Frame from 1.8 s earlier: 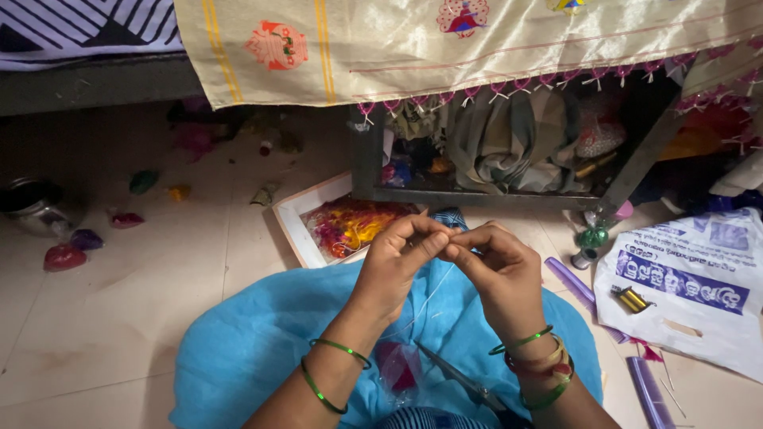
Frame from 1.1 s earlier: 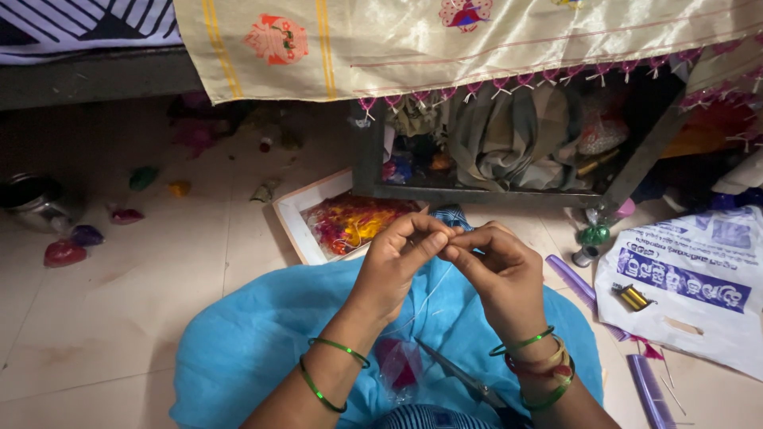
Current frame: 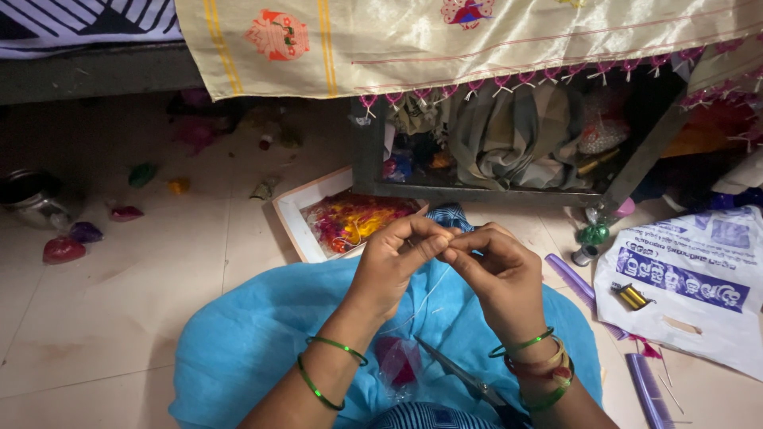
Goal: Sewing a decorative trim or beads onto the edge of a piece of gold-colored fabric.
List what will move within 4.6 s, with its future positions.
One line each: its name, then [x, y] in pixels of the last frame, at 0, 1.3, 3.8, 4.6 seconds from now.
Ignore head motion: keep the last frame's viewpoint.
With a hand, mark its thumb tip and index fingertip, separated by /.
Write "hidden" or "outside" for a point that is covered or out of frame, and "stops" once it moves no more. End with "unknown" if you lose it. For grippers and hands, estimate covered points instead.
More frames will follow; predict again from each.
needle with white thread: [448, 249] [439, 264] [463, 267] [532, 272]
left hand: [440, 239]/[446, 238] [441, 250]/[439, 249] [367, 270]/[363, 272] [451, 272]/[453, 264]
right hand: [450, 256]/[451, 247] [444, 269]/[445, 262] unknown

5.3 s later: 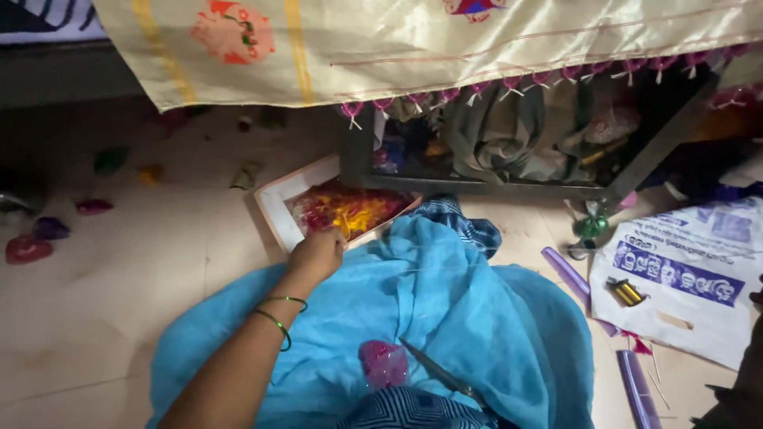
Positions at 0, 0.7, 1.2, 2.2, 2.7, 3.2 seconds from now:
needle with white thread: [477, 251] [617, 251] [598, 266] [575, 259] [567, 257] [563, 264]
clear bag of pink beads: [384, 363] [393, 339] [380, 388] [364, 390] [353, 403] [355, 401]
left hand: [339, 245]/[341, 245] [380, 351]/[385, 322] [384, 342]/[380, 331] [369, 391]/[378, 341] [370, 368]/[371, 334] [375, 391]/[376, 374]
right hand: [728, 226]/[718, 227] [656, 236]/[647, 234] [639, 247]/[633, 246] [597, 241]/[607, 243] [585, 237]/[599, 244] [581, 242]/[597, 249]

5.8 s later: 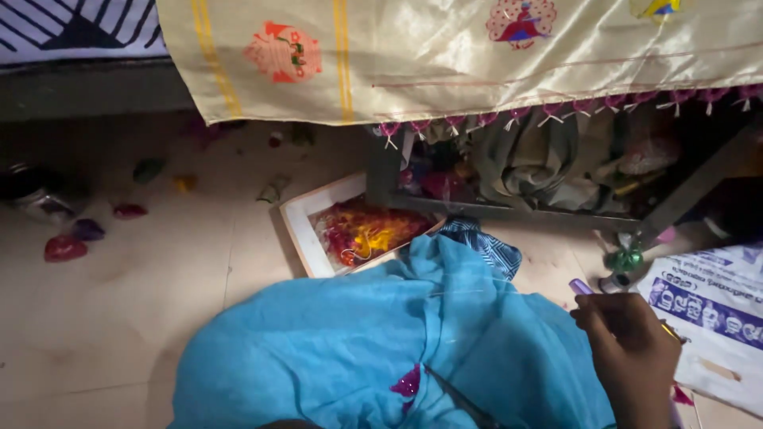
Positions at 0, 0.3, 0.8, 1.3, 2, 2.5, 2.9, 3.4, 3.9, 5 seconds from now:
needle with white thread: [570, 311] [577, 317] [572, 326] [562, 321] [493, 290] [434, 311] [434, 299] [434, 301] [432, 302] [415, 302]
few small pink beads: hidden hidden hidden hidden hidden hidden [422, 294] [421, 296] [420, 296] [427, 309]
left hand: outside [460, 425]/[447, 421] [389, 420]/[392, 418] [393, 427]/[394, 423] [393, 398]/[397, 400] [413, 311]/[423, 298] [414, 301]/[419, 285] [413, 298]/[420, 286] [412, 300]/[420, 286] [416, 308]/[421, 286]
right hand: [585, 306]/[591, 303] [593, 310]/[601, 309] [585, 318]/[596, 310] [572, 313]/[583, 307] [515, 305]/[507, 285] [448, 324]/[441, 311] [449, 318]/[443, 304] [450, 319]/[443, 310] [450, 319]/[441, 309] [433, 323]/[435, 293]

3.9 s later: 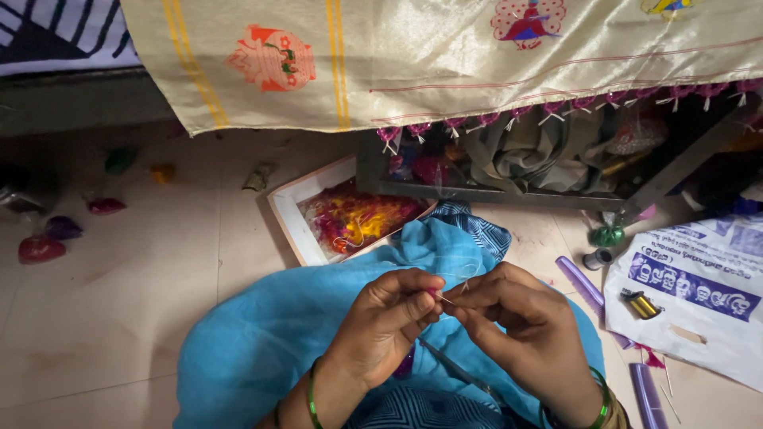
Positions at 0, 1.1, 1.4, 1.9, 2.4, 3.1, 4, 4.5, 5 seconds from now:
needle with white thread: [447, 300] [429, 301] [436, 323] [444, 279] [444, 274] [433, 269] [390, 190] stops
few small pink beads: [433, 293] [441, 307] hidden hidden hidden hidden hidden hidden hidden
left hand: [425, 298]/[432, 283] [430, 306]/[433, 283] [428, 311]/[438, 318] [445, 286]/[441, 309] [434, 281]/[427, 307] [427, 264]/[429, 290] [381, 168]/[380, 180] stops
right hand: [465, 317]/[457, 307] [449, 321]/[450, 291] [443, 340]/[427, 303] [444, 285]/[431, 265] [441, 279]/[425, 270] [439, 264]/[438, 261] [397, 181]/[384, 177] [402, 182]/[399, 170] [397, 179]/[392, 165]

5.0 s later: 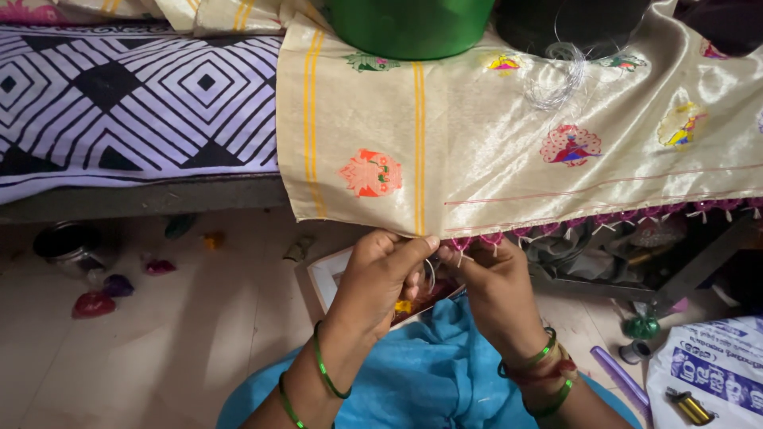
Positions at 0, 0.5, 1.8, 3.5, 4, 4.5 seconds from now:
needle with white thread: [435, 260] [434, 260] [457, 236] [422, 328] [424, 323] [426, 317]
left hand: [432, 240]/[436, 252] [432, 240]/[433, 254] [428, 234]/[426, 256] [417, 253]/[427, 258] [416, 250]/[426, 255] [413, 251]/[417, 248]
right hand: [445, 252]/[440, 238] [449, 249]/[445, 235] [476, 225]/[478, 221] outside unknown

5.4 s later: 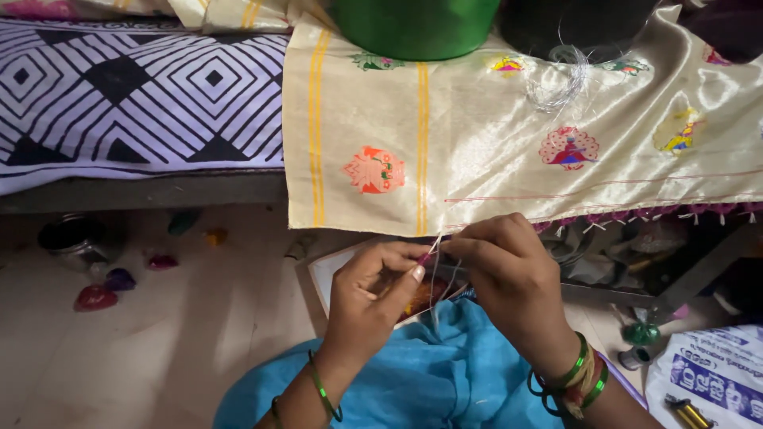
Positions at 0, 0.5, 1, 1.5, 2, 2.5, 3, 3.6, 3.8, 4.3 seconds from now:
needle with white thread: [436, 256] [435, 263] [430, 274] [471, 290] [479, 290] [458, 287] [479, 282] [478, 293] [477, 301] [472, 298]
few small pink beads: [424, 259] [428, 260] [430, 260] [425, 248] [435, 243] [430, 223] stops
left hand: [417, 270]/[414, 271] [423, 272]/[422, 265] [424, 271]/[426, 268] [414, 260]/[425, 261] [426, 254]/[437, 252] [406, 277]/[408, 263] outside [428, 428]/[428, 428] outside/[429, 428] [462, 401]/[468, 392]
right hand: [469, 260]/[450, 242] [451, 262]/[444, 251] [437, 312]/[422, 300] [552, 353]/[545, 345] [564, 367]/[559, 364] [636, 322]/[626, 322] [663, 320]/[652, 319] [622, 317]/[613, 317] [616, 316]/[606, 318] [565, 348]/[549, 332]

